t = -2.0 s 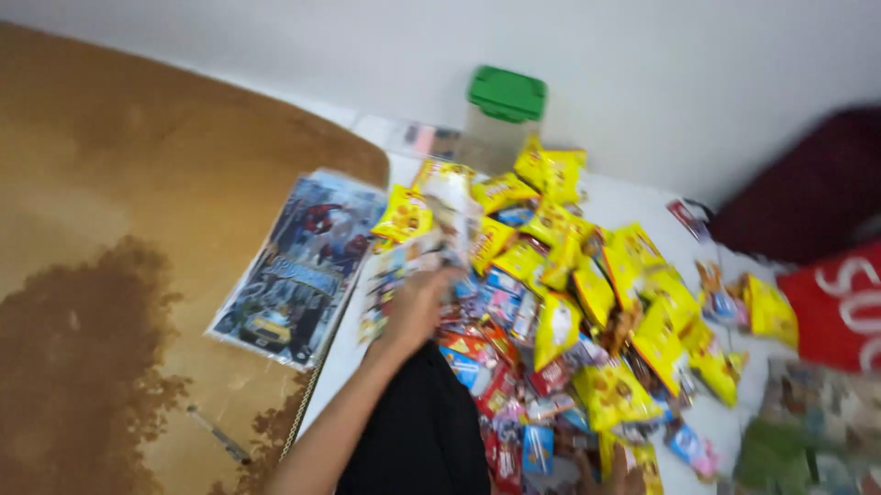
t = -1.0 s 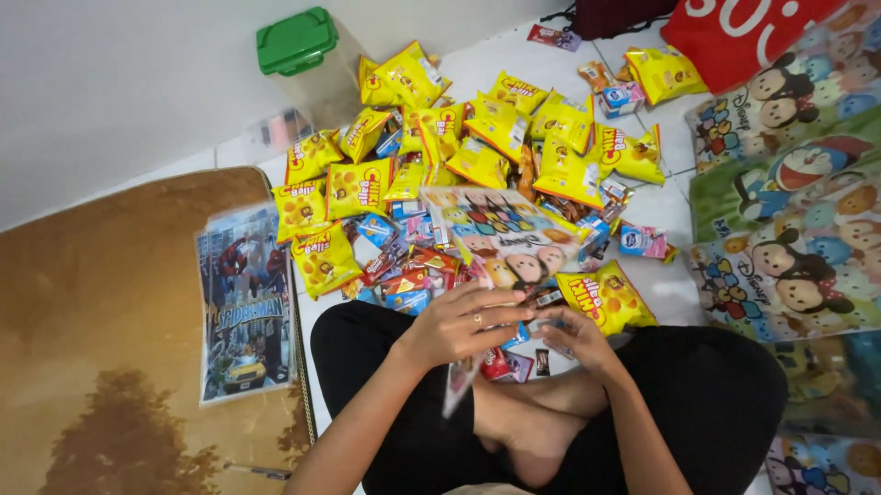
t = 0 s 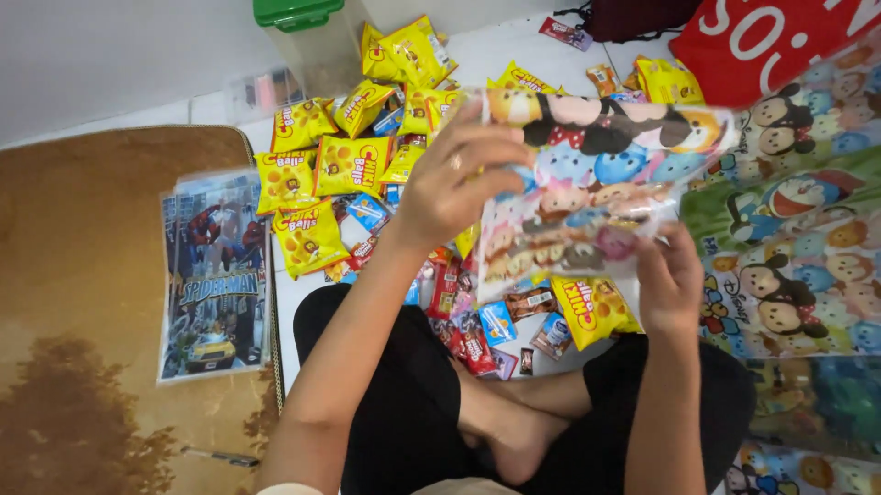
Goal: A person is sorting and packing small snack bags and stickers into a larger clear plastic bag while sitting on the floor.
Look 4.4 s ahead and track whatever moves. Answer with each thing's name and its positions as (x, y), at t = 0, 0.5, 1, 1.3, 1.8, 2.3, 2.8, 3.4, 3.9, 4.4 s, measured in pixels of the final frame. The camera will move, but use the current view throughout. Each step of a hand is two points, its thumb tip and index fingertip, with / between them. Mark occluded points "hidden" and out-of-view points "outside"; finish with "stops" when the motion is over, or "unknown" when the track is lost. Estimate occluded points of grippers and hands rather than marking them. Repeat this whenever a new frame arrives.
Disney Tsum Tsum plastic gift bag: (585, 186) (517, 219) (519, 212) (520, 227) (524, 227) (538, 230) (536, 222) (540, 222) (500, 248) (509, 252)
small blue and pink milk carton: (497, 323) (497, 323) (497, 323) (497, 323) (497, 323) (497, 323) (497, 323) (510, 335) (514, 307) (512, 311)
left hand: (520, 172)/(520, 187) (463, 296)/(481, 258) (469, 281)/(458, 294) (474, 294)/(460, 291) (476, 289)/(479, 272) (476, 289)/(486, 271) (485, 281)/(487, 252) (517, 367)/(493, 318) (525, 333)/(515, 282) (499, 304)/(504, 304)
right hand: (641, 240)/(640, 234) (566, 305)/(579, 269) (567, 315)/(554, 294) (554, 315)/(555, 299) (539, 312)/(554, 320) (537, 318)/(548, 286) (570, 302)/(556, 273) (567, 304)/(551, 264) (526, 338)/(524, 305) (544, 325)/(528, 292)

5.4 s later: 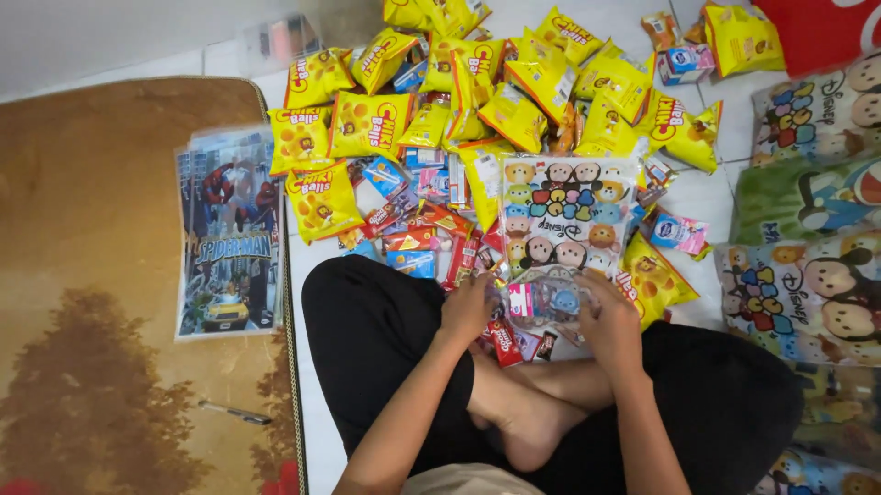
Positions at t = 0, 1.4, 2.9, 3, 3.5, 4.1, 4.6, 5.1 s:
red-orange wafer packet: (445, 220) (444, 222) (537, 290) stops
left hand: (495, 302)/(491, 279) (448, 244)/(449, 225) (474, 256)/(469, 232) (430, 239)/(421, 216) (412, 230)/(413, 225) (413, 238)/(420, 205) (400, 221)/(410, 199) (361, 237)/(342, 232)

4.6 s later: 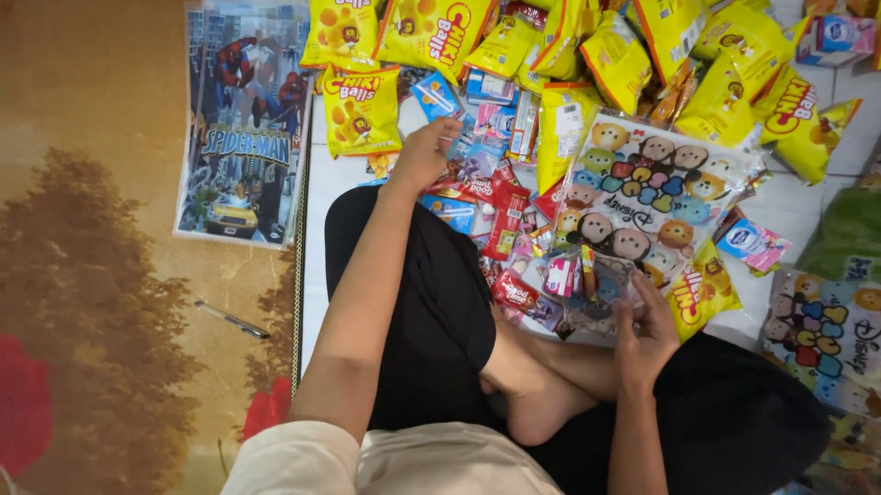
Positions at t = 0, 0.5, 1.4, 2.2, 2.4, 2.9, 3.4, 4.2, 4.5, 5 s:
Disney Tsum Tsum plastic gift bag: (639, 214) (640, 217) (638, 212) (641, 224) (642, 222) (656, 228) (650, 226) (646, 225) (647, 229) (650, 233)
small orange snack packet: (381, 165) (389, 145) (403, 109) (429, 130) (535, 202) (602, 294) stops
yellow Chiki Balls snack bag: (361, 111) (352, 119) (360, 142) stops
left hand: (444, 153)/(463, 130) (397, 161)/(374, 150) (420, 121)/(413, 114) (424, 138)/(423, 122) (518, 196)/(536, 187) (590, 271)/(614, 277) (532, 274)/(546, 231) (527, 260)/(535, 220) (525, 251)/(534, 228) (521, 256)/(529, 232)
right hand: (626, 298)/(637, 276) (624, 298)/(638, 277) (623, 298)/(634, 279) (626, 302)/(637, 280) (629, 302)/(639, 280) (648, 312)/(658, 287) (648, 316)/(666, 289) (646, 319)/(659, 291) stops

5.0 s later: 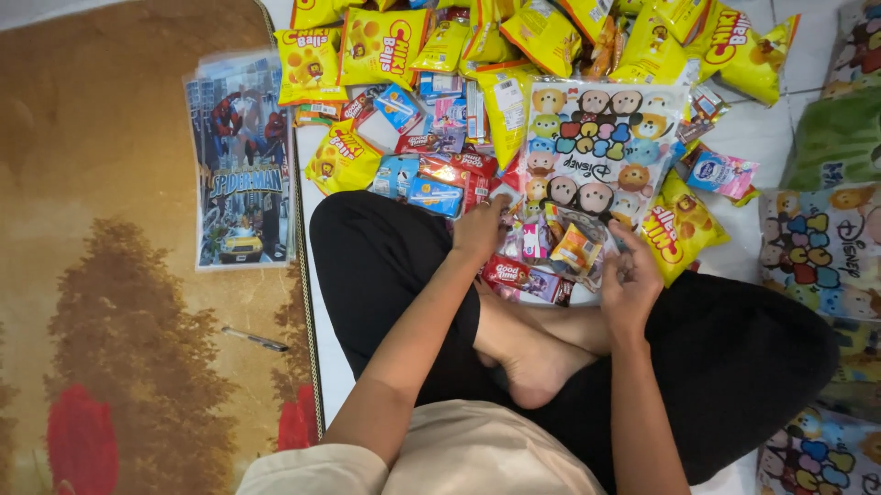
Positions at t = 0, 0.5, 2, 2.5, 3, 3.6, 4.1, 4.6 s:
Disney Tsum Tsum plastic gift bag: (595, 173) (597, 175) (598, 171) (591, 171) (590, 171) (527, 211) (523, 226) (518, 285)
small blue and pink milk carton: (537, 241) (537, 241) (537, 241) (537, 241) (537, 241) (506, 254) (492, 276) (496, 277)
small orange snack packet: (575, 249) (575, 249) (575, 249) (575, 249) (575, 249) (553, 265) hidden hidden
left hand: (503, 231)/(505, 207) (497, 222)/(500, 210) (489, 124)/(472, 126) (501, 138)/(481, 133) (534, 234)/(528, 220) (482, 242)/(485, 230) (454, 266)/(461, 257) (433, 295)/(442, 282)
right hand: (613, 254)/(615, 227) (615, 255)/(615, 228) (612, 256)/(614, 226) (613, 256)/(613, 227) (610, 256)/(615, 225) (614, 270)/(627, 233) (625, 294)/(643, 273) (641, 340)/(661, 322)

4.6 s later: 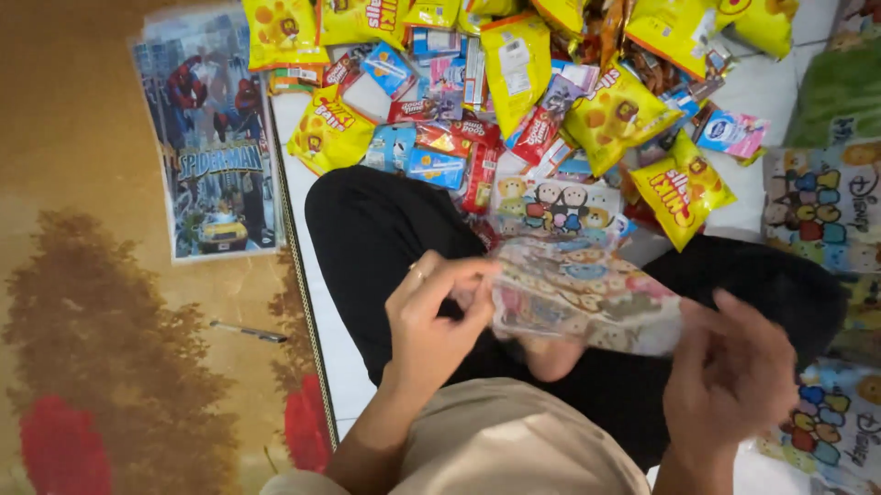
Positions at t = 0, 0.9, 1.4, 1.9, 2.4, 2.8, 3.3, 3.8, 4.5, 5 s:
Disney Tsum Tsum plastic gift bag: (571, 268) (578, 264) (585, 131) (587, 102) (619, 123) (571, 99) (580, 89) (606, 127) (569, 130) (564, 102)
left hand: (479, 284)/(495, 271) (532, 300)/(525, 211) (564, 253)/(538, 184) (577, 235)/(533, 182) (584, 245)/(568, 187) (575, 224)/(528, 171) (547, 199)/(539, 158) (546, 189)/(543, 170) (500, 169)/(499, 150) (485, 167)/(490, 163)
right hand: (701, 318)/(726, 299) (725, 215)/(777, 223) (596, 243)/(627, 215) (586, 235)/(601, 220) (597, 229)/(615, 203) (604, 195)/(626, 179) (608, 184)/(632, 170) (599, 205)/(613, 179) (630, 181)/(609, 187) (640, 178)/(614, 187)

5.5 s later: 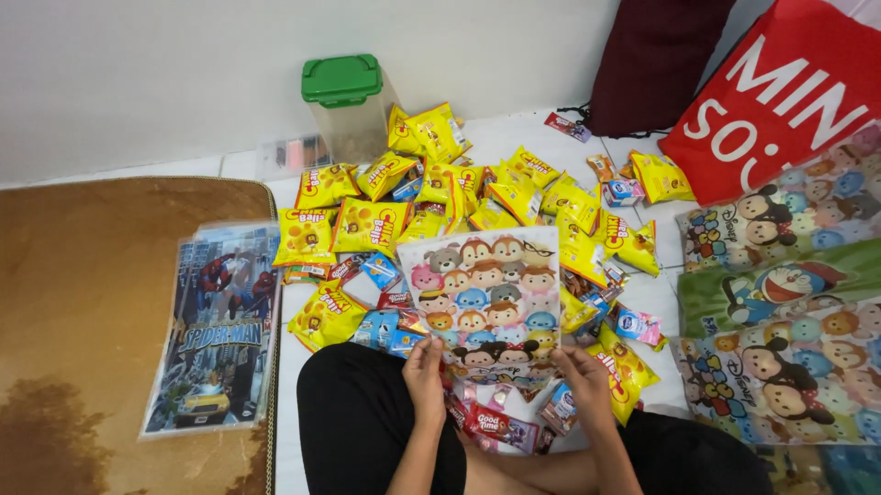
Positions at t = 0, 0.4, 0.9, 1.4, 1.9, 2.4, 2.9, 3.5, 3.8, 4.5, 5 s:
Disney Tsum Tsum plastic gift bag: (489, 305) (490, 301) (499, 336) (504, 339) (502, 358) (509, 357) (506, 347) (511, 361) (535, 363) (519, 327) (468, 336)
yellow Chiki Balls snack bag: (471, 273) (471, 273) (471, 273) (471, 273) (471, 273) (480, 282) (459, 275) (512, 300) (493, 317) (519, 324) (493, 352)
left hand: (438, 341)/(441, 340) (438, 336)/(436, 333) (444, 308)/(430, 292) (469, 339)/(470, 315) (458, 395)/(496, 303) (477, 274)/(455, 276) (432, 279)/(430, 272) (428, 313)/(433, 279) (410, 321)/(421, 278) (447, 320)/(440, 285) (433, 350)/(424, 312)
right hand: (555, 353)/(546, 354) (549, 358)/(548, 350) (542, 330)/(555, 308) (536, 339)/(547, 312) (532, 324)/(526, 313) (564, 392)/(542, 312) (553, 381)/(534, 306) (570, 375)/(587, 356) (583, 367)/(569, 312) (582, 345)/(561, 301) (494, 376)/(510, 344)

